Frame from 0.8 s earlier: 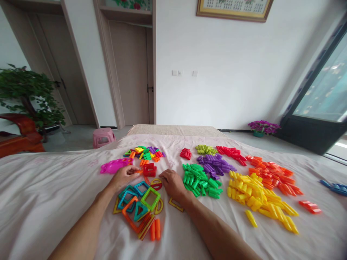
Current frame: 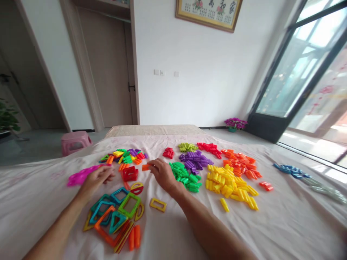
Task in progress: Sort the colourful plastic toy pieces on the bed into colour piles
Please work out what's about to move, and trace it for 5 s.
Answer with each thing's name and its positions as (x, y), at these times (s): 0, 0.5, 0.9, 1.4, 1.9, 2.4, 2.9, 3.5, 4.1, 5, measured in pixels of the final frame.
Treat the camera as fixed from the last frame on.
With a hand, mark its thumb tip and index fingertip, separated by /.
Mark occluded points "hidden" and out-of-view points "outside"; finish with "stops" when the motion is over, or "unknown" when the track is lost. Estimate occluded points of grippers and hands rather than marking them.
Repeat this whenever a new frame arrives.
small orange block: (146, 168) (228, 151) hidden hidden hidden hidden hidden hidden hidden hidden
orange ridged block: (124, 167) (124, 167) (124, 167) (124, 167) (116, 170) (124, 163) (221, 148) hidden hidden hidden
red ridged block: (140, 156) (140, 156) (140, 156) (140, 156) (140, 156) (140, 156) (140, 156) (140, 156) (144, 155) (186, 148)
right hand: (150, 166)/(147, 165) (224, 149)/(224, 146) (194, 149)/(190, 145) (131, 168)/(126, 164) (120, 174)/(124, 167) (124, 170)/(125, 161) (217, 150)/(221, 146) (154, 158)/(149, 153) (143, 159)/(141, 159) (187, 151)/(188, 149)

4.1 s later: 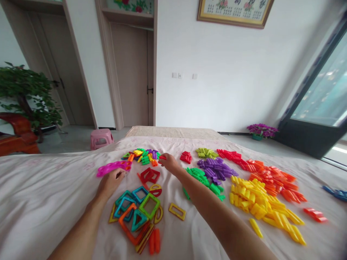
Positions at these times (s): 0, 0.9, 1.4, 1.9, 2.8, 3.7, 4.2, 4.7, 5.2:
bunch of multicoloured magnetic tiles: (136, 212) (136, 212) (136, 212) (136, 212) (136, 212) (136, 212) (136, 212) (138, 212) (145, 215)
red ridged block: (162, 157) (207, 155) (240, 159) hidden hidden hidden hidden hidden hidden
short orange ridged block: (155, 163) (155, 163) (155, 163) (155, 163) (159, 164) (254, 166) hidden hidden hidden
left hand: (124, 173)/(125, 174) (123, 173)/(124, 175) (123, 173)/(123, 175) (124, 173)/(124, 174) (124, 173)/(125, 173) (123, 174)/(123, 174) (128, 177)/(128, 175) (132, 202)/(137, 189) (141, 193)/(144, 191)
right hand: (161, 161)/(159, 161) (209, 158)/(210, 156) (238, 157)/(240, 153) (189, 173)/(184, 167) (160, 167)/(157, 163) (255, 169)/(250, 164) (199, 190)/(193, 183) (170, 211)/(159, 206) (168, 214)/(156, 201)

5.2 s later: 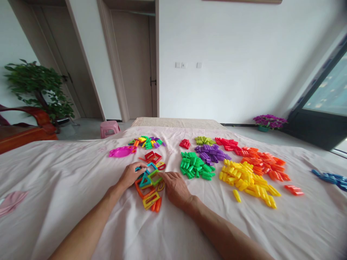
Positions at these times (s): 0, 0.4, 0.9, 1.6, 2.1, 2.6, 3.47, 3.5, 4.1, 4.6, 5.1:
bunch of multicoloured magnetic tiles: (149, 183) (147, 183) (148, 182) (141, 178) (127, 177) (130, 182) stops
purple ridged block: hidden hidden hidden hidden hidden (160, 142) (158, 140) (157, 140) (181, 140) hidden hidden
left hand: (145, 168)/(147, 168) (139, 163)/(140, 163) (140, 162)/(143, 160) (156, 190)/(164, 188) (148, 179)/(148, 184) (127, 156)/(128, 160) stops
right hand: (166, 183)/(157, 174) (167, 181)/(162, 175) (168, 180)/(163, 172) (174, 176)/(169, 169) (171, 181)/(164, 179) (170, 181)/(162, 180) (155, 147)/(157, 142) (156, 147)/(157, 143) (179, 144)/(178, 141) (203, 142)/(200, 140) (156, 149)/(150, 143)

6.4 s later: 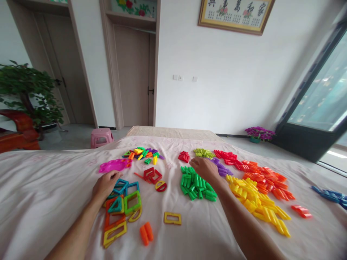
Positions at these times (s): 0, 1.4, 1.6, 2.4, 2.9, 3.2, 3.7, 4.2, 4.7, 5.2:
pink plastic toy plate: (114, 166) (114, 166) (114, 166) (114, 166) (120, 169) (112, 173) (112, 146) (133, 147) (133, 147) (153, 148)
red magnetic tiles: (152, 176) (152, 176) (152, 176) (143, 181) stops
yellow ridged block: (155, 160) (226, 173) (232, 175) hidden hidden hidden hidden hidden hidden hidden
right hand: (192, 163)/(194, 167) (224, 174)/(221, 168) (227, 174)/(225, 169) (151, 186)/(147, 184) (155, 181)/(151, 181) stops

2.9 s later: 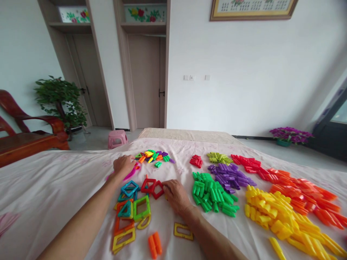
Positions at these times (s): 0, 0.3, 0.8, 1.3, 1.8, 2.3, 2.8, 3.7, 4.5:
pink plastic toy plate: (131, 171) (123, 174) (123, 149) (143, 150) (143, 150) (162, 151) (166, 153) (117, 168) (123, 171)
green ridged block: (166, 159) (166, 159) (166, 159) (166, 159) (166, 159) (166, 159) (166, 159) (166, 159) (171, 172)
left hand: (134, 160)/(133, 160) (122, 175)/(115, 172) (119, 149)/(119, 150) (140, 152)/(141, 153) (140, 150)/(140, 149) (160, 151)/(160, 151) (161, 151)/(166, 151) (110, 166)/(109, 163) (115, 173)/(115, 171)
right hand: (165, 187)/(160, 187) (165, 188)/(161, 186) (166, 187)/(161, 186) (166, 187)/(161, 186) (166, 188)/(161, 186) (166, 188)/(161, 186) (166, 188)/(161, 186) (172, 185)/(166, 180) (179, 176)/(174, 172)

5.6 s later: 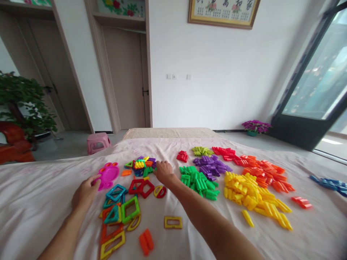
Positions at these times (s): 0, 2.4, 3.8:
purple ridged block: (152, 160) (152, 160) (207, 156)
right hand: (154, 172)/(157, 166) (173, 162)/(168, 156) (208, 157)/(207, 153)

